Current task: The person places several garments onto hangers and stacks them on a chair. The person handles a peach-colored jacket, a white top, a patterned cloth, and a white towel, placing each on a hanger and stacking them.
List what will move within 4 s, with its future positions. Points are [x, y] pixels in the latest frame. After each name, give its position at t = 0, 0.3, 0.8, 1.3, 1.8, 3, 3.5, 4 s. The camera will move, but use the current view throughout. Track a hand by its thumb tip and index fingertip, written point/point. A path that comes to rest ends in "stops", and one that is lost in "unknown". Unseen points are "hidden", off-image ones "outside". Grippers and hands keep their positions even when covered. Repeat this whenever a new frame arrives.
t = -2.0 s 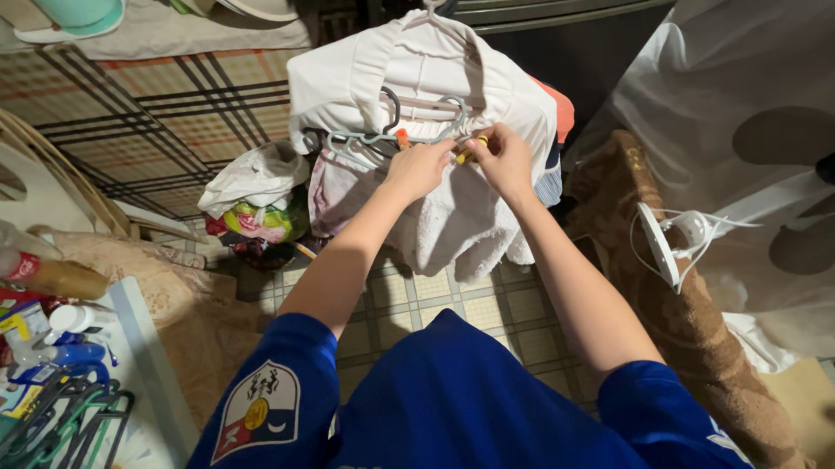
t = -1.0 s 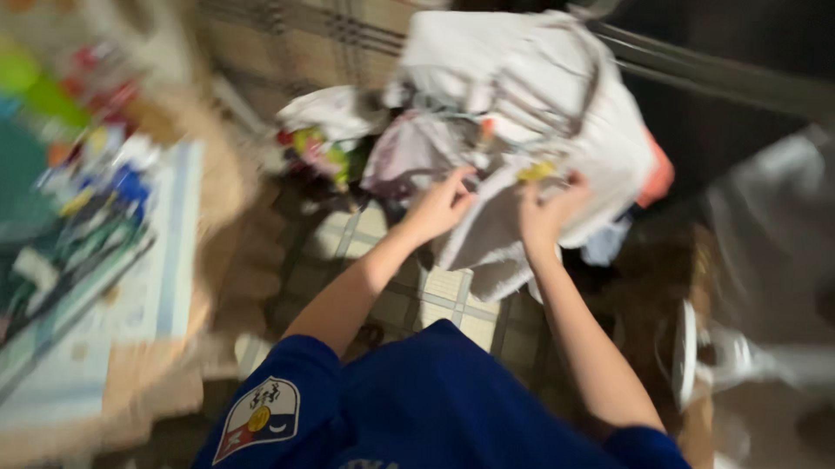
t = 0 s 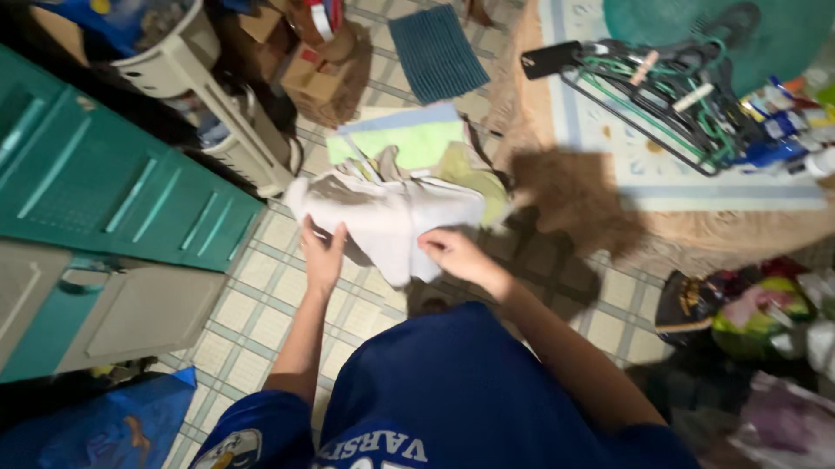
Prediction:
white hand towel: [389, 224] [398, 215] [390, 238] [495, 198] [666, 285] outside outside outside
left hand: [342, 227]/[305, 217] [377, 226]/[362, 196] [399, 227]/[412, 196] [477, 141]/[476, 122] [633, 221]/[640, 224] outside outside outside
right hand: [424, 246]/[420, 242] [410, 245]/[409, 244] [415, 220]/[413, 221] [632, 221]/[634, 202] [799, 400]/[800, 390] outside outside outside

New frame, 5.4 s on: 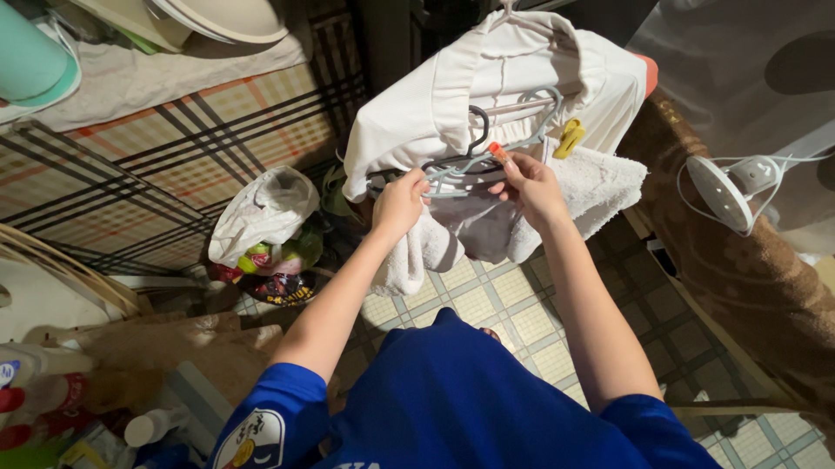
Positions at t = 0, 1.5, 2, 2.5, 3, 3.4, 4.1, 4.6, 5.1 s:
white hand towel: [415, 250] [413, 265] [410, 265] [401, 261] [373, 275] [362, 264] [366, 284] [399, 215] [425, 215]
light blue plastic hanger: [506, 149] [491, 157] [500, 159] [499, 160] [497, 165] [497, 165] [497, 165] [497, 165] [509, 160]
orange-tipped clothespin: [498, 154] [488, 158] [503, 163] [502, 220] [460, 289] hidden hidden hidden hidden
left hand: [424, 181]/[426, 188] [408, 196]/[412, 205] [411, 197]/[416, 206] [407, 209]/[394, 203] [372, 224]/[372, 223] [313, 225]/[312, 221] [352, 238]/[356, 227] [307, 140]/[301, 136] [366, 153]/[350, 142]
right hand: [507, 163]/[499, 155] [501, 169]/[495, 168] [516, 179]/[514, 179] [519, 218]/[505, 223] [453, 268]/[449, 266] [402, 242]/[403, 251] [440, 297]/[444, 287] [446, 201]/[450, 196] [454, 191]/[456, 183]

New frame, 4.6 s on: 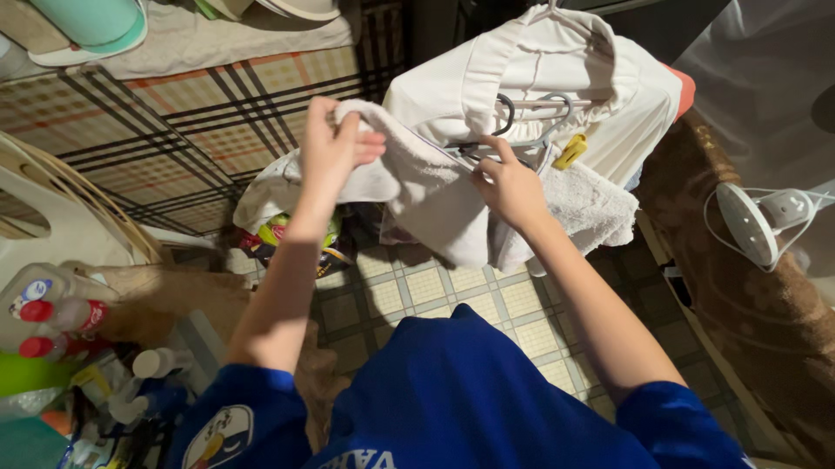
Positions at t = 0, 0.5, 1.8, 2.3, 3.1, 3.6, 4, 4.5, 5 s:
white hand towel: [431, 193] [455, 195] [466, 260] [467, 233] [464, 239] [449, 229] [446, 233] [443, 231] [455, 228]
light blue plastic hanger: [538, 141] [543, 143] [548, 155] [533, 155] [522, 150] [522, 149] [513, 151] stops
left hand: [353, 112]/[347, 108] [406, 127]/[393, 116] [484, 205]/[482, 198] [486, 184]/[494, 172] [486, 166]/[483, 161] [480, 171]/[483, 160] [488, 164]/[477, 156] [509, 151]/[495, 147] [494, 161]/[496, 150]
right hand: [476, 184]/[480, 180] [485, 177]/[487, 170] [501, 189]/[508, 190] [489, 195]/[494, 198] [548, 251]/[549, 236] [519, 209]/[523, 204] [501, 212]/[502, 205] [471, 195]/[478, 194] [497, 199]/[505, 198]

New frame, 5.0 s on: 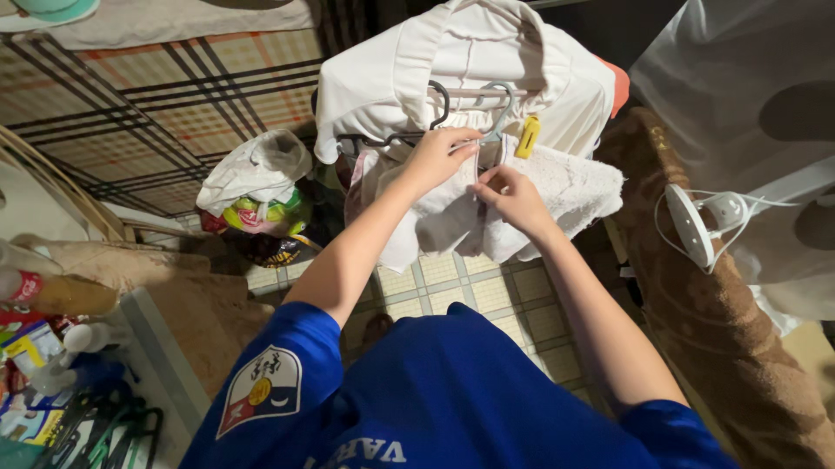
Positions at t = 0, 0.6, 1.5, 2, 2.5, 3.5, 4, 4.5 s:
white hand towel: [437, 215] [442, 213] [438, 215] [441, 207] [444, 204] stops
light blue plastic hanger: [493, 133] [501, 134] [503, 95] [506, 129] [503, 124] stops
orange-tipped clothespin: hidden [501, 150] [461, 141] [472, 147] [471, 137] [480, 141] [476, 141] [474, 137]
left hand: [474, 148]/[477, 138] [471, 147]/[474, 142] [446, 156]/[448, 131] [475, 135]/[465, 132] [473, 144]/[461, 128] [488, 131]/[476, 119] [481, 134]/[475, 124] [451, 167]/[446, 142]
right hand: [478, 186]/[486, 185] [512, 137]/[515, 129] [468, 135]/[459, 123] [469, 184]/[482, 180] [525, 146]/[535, 139] [521, 151]/[537, 144] [495, 193]/[499, 198] [478, 247]/[487, 251]

